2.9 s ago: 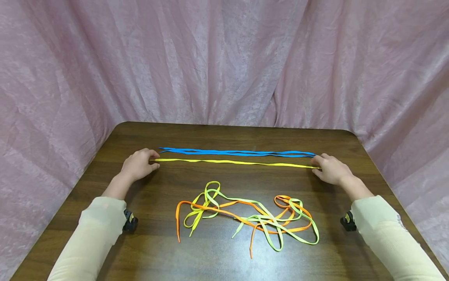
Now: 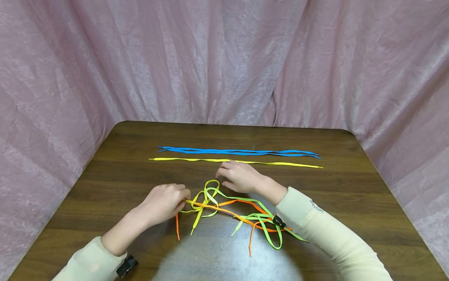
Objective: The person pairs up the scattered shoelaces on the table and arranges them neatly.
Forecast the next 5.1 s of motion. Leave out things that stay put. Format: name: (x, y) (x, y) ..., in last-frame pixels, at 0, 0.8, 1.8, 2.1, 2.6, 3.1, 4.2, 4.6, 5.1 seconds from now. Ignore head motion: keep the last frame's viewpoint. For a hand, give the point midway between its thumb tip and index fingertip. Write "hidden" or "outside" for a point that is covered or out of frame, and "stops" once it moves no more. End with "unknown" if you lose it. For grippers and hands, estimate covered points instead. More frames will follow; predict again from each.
yellow shoelace: (201, 206) (195, 204) (189, 201) (191, 199) (189, 201) (192, 197) (198, 191) (206, 190) (216, 182)
left hand: (182, 201) (171, 186) (158, 184) (156, 184) (155, 184) (146, 184) (132, 189) stops
right hand: (218, 181) (198, 195) (195, 201) (195, 196) (195, 196) (202, 193) (233, 186) (242, 186) (254, 178)

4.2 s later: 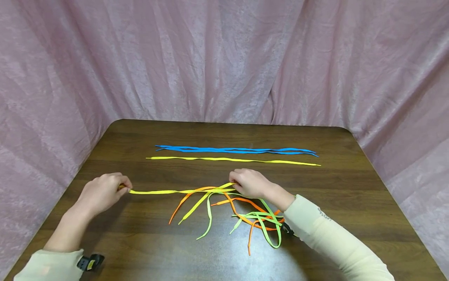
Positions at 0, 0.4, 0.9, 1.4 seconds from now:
yellow shoelace: (196, 190) (204, 189) (215, 181) (215, 179)
right hand: (232, 184) (240, 185) (252, 177) (274, 173)

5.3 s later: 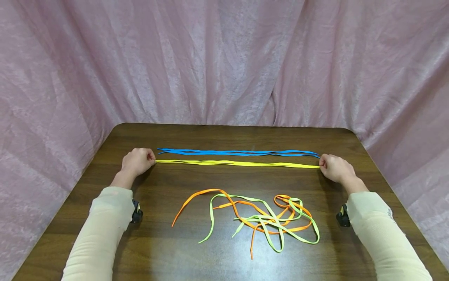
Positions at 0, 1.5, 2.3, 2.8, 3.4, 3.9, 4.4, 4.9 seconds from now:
left hand: (151, 160) (152, 163) (167, 171) (179, 185) (183, 206) (177, 212) (175, 203) (167, 195)
right hand: (320, 167) (316, 163) (295, 168) (282, 180) (267, 194) (253, 205) (245, 221) (245, 221)

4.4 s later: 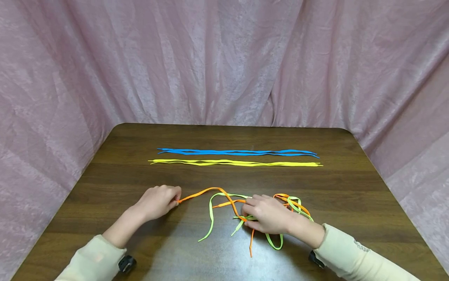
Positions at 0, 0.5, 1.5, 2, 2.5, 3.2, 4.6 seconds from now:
orange shoelace: (239, 217) (238, 217) (228, 197) (228, 191) (227, 188) (227, 187) (229, 183)
left hand: (175, 202) (167, 193) (152, 183) (143, 181) (133, 180) (126, 179) (129, 181)
right hand: (244, 219) (244, 219) (255, 203) (268, 199) (283, 195) (300, 195) (325, 185)

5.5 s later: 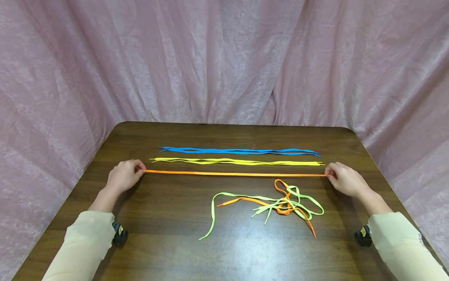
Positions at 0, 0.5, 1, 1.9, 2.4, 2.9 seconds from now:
left hand: (142, 170) (147, 168) (148, 168) (149, 169) (153, 167) (167, 168)
right hand: (326, 176) (323, 172) (322, 173) (320, 175) (316, 178) (306, 188)

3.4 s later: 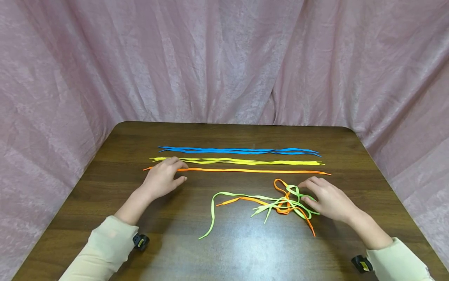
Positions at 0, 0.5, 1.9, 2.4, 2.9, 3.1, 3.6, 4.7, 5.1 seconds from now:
orange shoelace: (285, 204) (285, 204) (258, 201) (253, 203) (256, 202) (255, 201) (249, 198) (266, 189) (262, 187)
left hand: (185, 174) (205, 184) (227, 202) (227, 202) (230, 196) (230, 193) (224, 191) (187, 186) (174, 184)
right hand: (298, 193) (287, 193) (253, 201) (251, 199) (247, 198) (247, 200) (252, 201) (275, 191) (285, 188)

